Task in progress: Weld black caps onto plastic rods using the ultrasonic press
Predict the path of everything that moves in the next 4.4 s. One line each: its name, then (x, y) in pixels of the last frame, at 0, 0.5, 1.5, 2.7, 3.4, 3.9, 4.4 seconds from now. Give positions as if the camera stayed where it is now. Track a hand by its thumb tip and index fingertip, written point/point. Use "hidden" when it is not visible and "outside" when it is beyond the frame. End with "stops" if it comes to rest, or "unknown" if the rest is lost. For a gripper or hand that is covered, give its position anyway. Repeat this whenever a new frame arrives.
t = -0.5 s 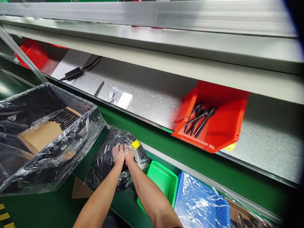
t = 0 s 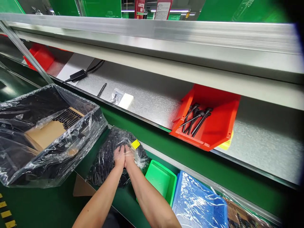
handful of black caps: (124, 151) (127, 158) (155, 189) (157, 178) (157, 178) (157, 178) hidden
handful of black caps: hidden hidden hidden hidden (122, 151) (132, 161) (160, 188)
left hand: (123, 146)/(122, 145) (129, 155)/(130, 154) (160, 184)/(158, 183) (118, 148)/(116, 146) (121, 145)/(122, 144) (132, 156)/(132, 155) (160, 180)/(160, 177)

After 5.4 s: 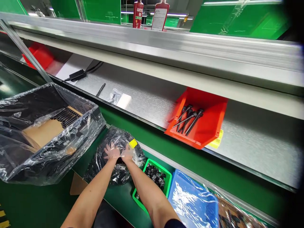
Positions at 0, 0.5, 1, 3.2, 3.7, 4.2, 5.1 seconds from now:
handful of black caps: hidden hidden hidden hidden hidden (125, 162) (157, 189)
left hand: (116, 145)/(113, 142) (119, 147)/(120, 144) (121, 144)/(120, 144) (123, 164)/(119, 154) unknown

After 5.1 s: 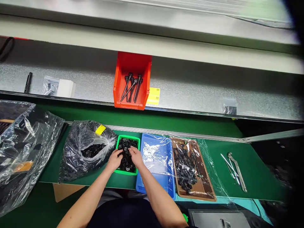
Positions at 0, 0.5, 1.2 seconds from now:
left hand: (122, 154)/(123, 150) (122, 161)/(125, 155) (145, 191)/(145, 193)
right hand: (130, 149)/(127, 149) (127, 161)/(124, 155) (160, 203)/(156, 198)

